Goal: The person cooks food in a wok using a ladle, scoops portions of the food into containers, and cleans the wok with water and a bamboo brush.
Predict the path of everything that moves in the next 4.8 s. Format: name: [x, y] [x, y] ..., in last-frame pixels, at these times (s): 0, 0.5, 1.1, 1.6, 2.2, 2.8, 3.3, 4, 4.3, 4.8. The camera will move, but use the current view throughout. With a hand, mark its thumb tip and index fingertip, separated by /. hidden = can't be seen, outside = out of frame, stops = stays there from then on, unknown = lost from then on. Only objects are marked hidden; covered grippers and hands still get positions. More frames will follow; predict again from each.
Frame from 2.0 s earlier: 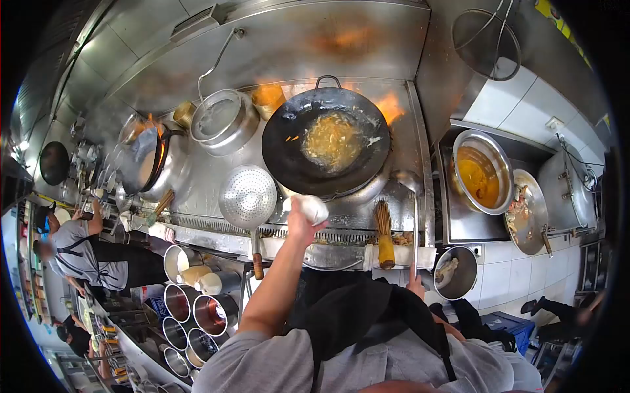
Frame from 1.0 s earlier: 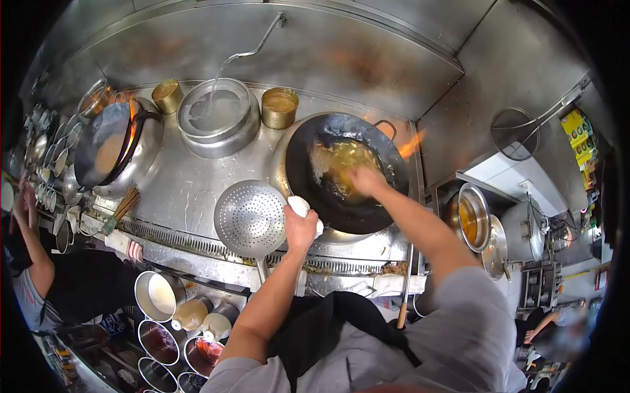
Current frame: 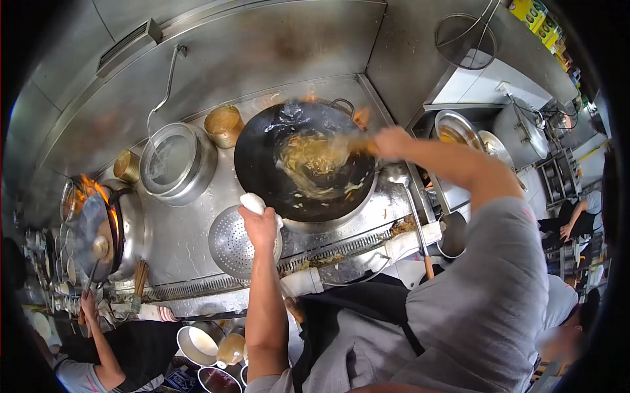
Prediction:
black two-handled wok: [305, 161] [305, 162] [303, 162] [304, 161] [304, 162] [299, 162] [302, 160] [304, 173] [314, 165] [345, 150]
bamboo wok brush: [354, 145] [344, 195] [286, 131] [304, 133] [293, 143] [342, 185] [346, 177] [383, 182] [425, 191] [418, 174]
white cloth: [257, 206] [256, 205] [255, 202] [257, 204] [256, 203] [253, 201] [253, 201] [252, 221] [265, 211] [316, 179]
left hand: [265, 211]/[248, 206] [267, 209]/[250, 204] [268, 205]/[247, 203] [269, 206]/[249, 203] [270, 204]/[248, 200] [263, 201]/[242, 202] [264, 200]/[248, 199] [265, 227]/[258, 219] [277, 218]/[264, 204] [329, 192]/[302, 180]
right hand: [360, 155]/[356, 147] [359, 194]/[355, 186] [295, 157]/[297, 144] [316, 148]/[317, 145] [309, 156]/[308, 145] [346, 182]/[346, 172] [356, 177]/[353, 166] [400, 190]/[392, 182] [437, 200]/[429, 196] [429, 178]/[420, 177]

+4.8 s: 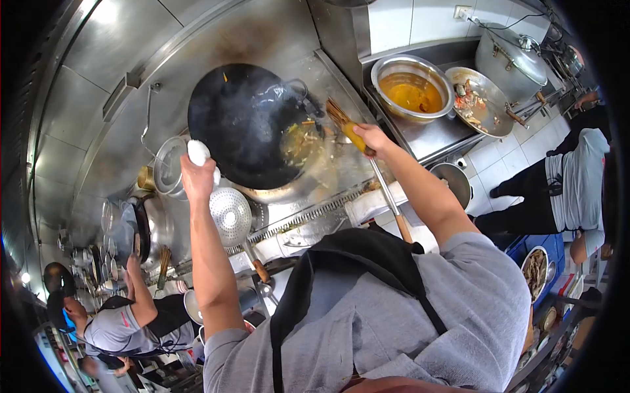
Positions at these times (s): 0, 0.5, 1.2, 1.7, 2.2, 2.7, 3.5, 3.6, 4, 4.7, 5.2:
black two-handled wok: [254, 126] [253, 139] [260, 138] [255, 139] stops
bamboo wok brush: [348, 128] [333, 120] [351, 190] stops
long steel ladle with wooden handle: [384, 187] [384, 187] [376, 174] [212, 142] [157, 182] [260, 79] [161, 176] [160, 171] [278, 75] [173, 166] [166, 165]
white cloth: [201, 155] [208, 187] [262, 200] [199, 267] [203, 302] [197, 284] [210, 301] [208, 301] [198, 280] [203, 297] [211, 290]
left hand: [209, 161]/[195, 158] [219, 192]/[209, 185] [255, 192]/[265, 194] [196, 263]/[201, 259] [201, 298]/[205, 294] [199, 283]/[199, 277] [212, 301]/[209, 295] [211, 300]/[208, 296] [201, 279]/[200, 272] [206, 297]/[202, 292] [213, 289]/[212, 282]
right hand: [354, 128]/[350, 129] [341, 121]/[338, 125] [392, 224]/[399, 214] [242, 184]/[235, 165] [149, 175]/[151, 176] [253, 120]/[253, 104] [156, 176]/[158, 176] [157, 162]/[160, 162] [269, 116]/[275, 92] [191, 184]/[182, 171] [169, 169]/[170, 169]

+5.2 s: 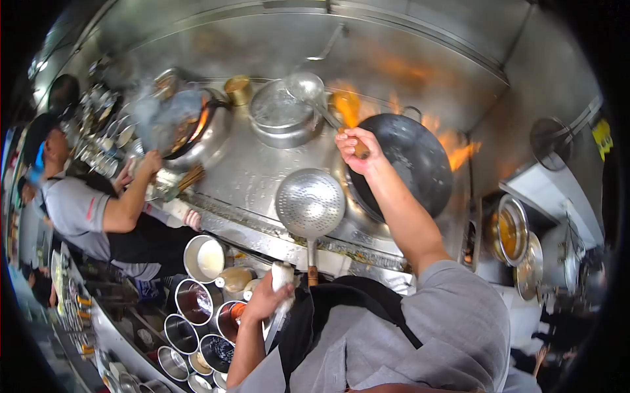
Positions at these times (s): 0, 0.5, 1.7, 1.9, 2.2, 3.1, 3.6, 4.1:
bamboo wok brush: [425, 267] [425, 267] [425, 267] [425, 267] [437, 266] [453, 190] [436, 201] [413, 200]
long steel ladle with wooden handle: [328, 116] [447, 193] [448, 262] stops
white cloth: [282, 283] [369, 251] [386, 219] [355, 195] [350, 190] [363, 200] [361, 203] [367, 206]
left hand: [291, 285]/[287, 273] [372, 242]/[372, 243] [392, 218]/[389, 217] [365, 197]/[360, 192] [360, 191]/[349, 186] [373, 206]/[359, 198] [370, 208]/[356, 202] [380, 211]/[366, 205]
right hand: [350, 132]/[349, 132] [465, 224]/[461, 213] [429, 313]/[444, 296] [435, 286]/[448, 274] [434, 277]/[441, 271] [455, 194]/[457, 195] [444, 200]/[441, 197] [432, 205]/[427, 198]

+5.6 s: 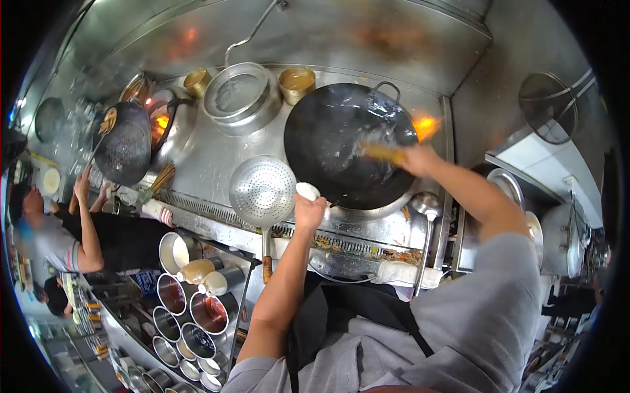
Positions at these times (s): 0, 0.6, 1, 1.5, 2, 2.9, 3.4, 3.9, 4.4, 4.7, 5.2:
black two-handled wok: [351, 145] [357, 149] [359, 148] [356, 148] [353, 149] [364, 161] [370, 149] [358, 146] [348, 147] stops
bamboo wok brush: [388, 154] [377, 126] [380, 196] [369, 183] [358, 180] [460, 208] [441, 197] [419, 99] [429, 127] [387, 121] [461, 86]
white cloth: [310, 195] [306, 192] [309, 194] [308, 194] [307, 194] [306, 184] [296, 177] [340, 211] [332, 209] [322, 206] [323, 206]
left hand: [321, 200]/[312, 193] [319, 201]/[317, 196] [319, 200]/[317, 196] [318, 199]/[315, 194] [317, 200]/[313, 193] [318, 202]/[300, 184] [306, 201]/[294, 172] [350, 211]/[348, 212] [340, 205]/[342, 206] [333, 203]/[334, 205] [334, 204]/[335, 205]
right hand: [392, 160]/[391, 153] [385, 140]/[389, 139] [392, 197]/[396, 198] [382, 187]/[384, 181] [372, 186]/[374, 177] [468, 219]/[461, 213] [452, 200]/[441, 203] [410, 110]/[426, 105] [413, 138]/[423, 133] [378, 121]/[387, 118] [441, 104]/[457, 103]

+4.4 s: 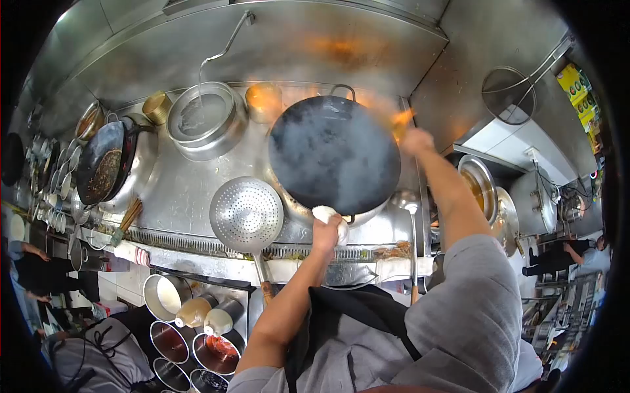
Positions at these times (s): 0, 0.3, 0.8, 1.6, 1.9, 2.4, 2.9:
bamboo wok brush: [403, 128] [362, 127] [431, 87] [332, 140] [403, 134] [367, 177] [309, 189]
white cloth: [330, 219] [321, 217] [322, 218] [322, 217] [322, 215] [321, 220] [312, 225]
left hand: [337, 214]/[338, 214] [331, 213]/[332, 214] [332, 214]/[332, 215] [333, 214]/[328, 212] [331, 213]/[327, 212] [327, 212]/[328, 213] [314, 223]/[316, 222]
right hand: [391, 140]/[397, 134] [355, 128]/[362, 124] [415, 106]/[427, 103] [339, 152]/[345, 150] [393, 144]/[399, 144] [372, 175]/[374, 168] [329, 193]/[328, 185]

